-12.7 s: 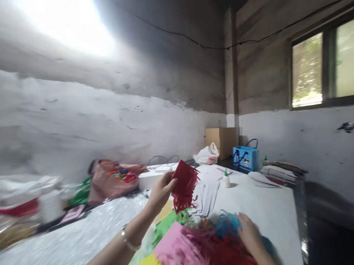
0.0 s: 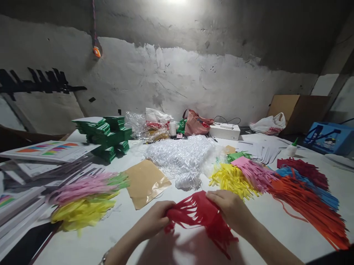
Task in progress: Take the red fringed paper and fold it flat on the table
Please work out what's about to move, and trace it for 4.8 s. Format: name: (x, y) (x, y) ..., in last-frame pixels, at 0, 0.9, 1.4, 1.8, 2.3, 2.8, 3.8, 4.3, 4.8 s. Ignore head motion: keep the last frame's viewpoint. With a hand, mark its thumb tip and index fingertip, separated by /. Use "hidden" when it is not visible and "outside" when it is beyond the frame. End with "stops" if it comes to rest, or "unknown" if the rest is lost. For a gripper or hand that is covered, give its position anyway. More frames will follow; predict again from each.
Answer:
red fringed paper sheet: (198, 213) (198, 229) (190, 238) (198, 232) (200, 231) (202, 233) (201, 230) stops
left hand: (170, 219)/(179, 219) (187, 253)/(200, 230) (149, 255)/(161, 246) (184, 253)/(191, 250) (193, 240)/(198, 244) unknown
right hand: (214, 197)/(205, 196) (204, 242)/(198, 226) (209, 245)/(200, 237) (210, 249)/(202, 239) (214, 246)/(207, 243) (218, 230)/(210, 233) (209, 224)/(205, 231) (212, 224)/(206, 225) (214, 211)/(210, 215)

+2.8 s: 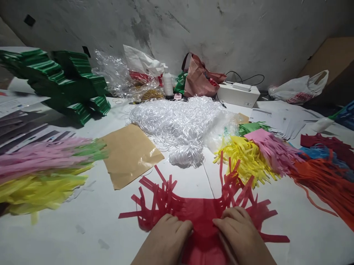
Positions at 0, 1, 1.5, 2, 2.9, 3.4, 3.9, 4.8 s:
red fringed paper sheet: (201, 227) (201, 221) stops
right hand: (224, 226)/(213, 227) (212, 217)/(206, 222) (216, 219)/(207, 216) (219, 199)/(212, 202) (209, 209)/(208, 217) (212, 215)/(208, 222) (215, 219)/(211, 224) (217, 220)/(212, 223)

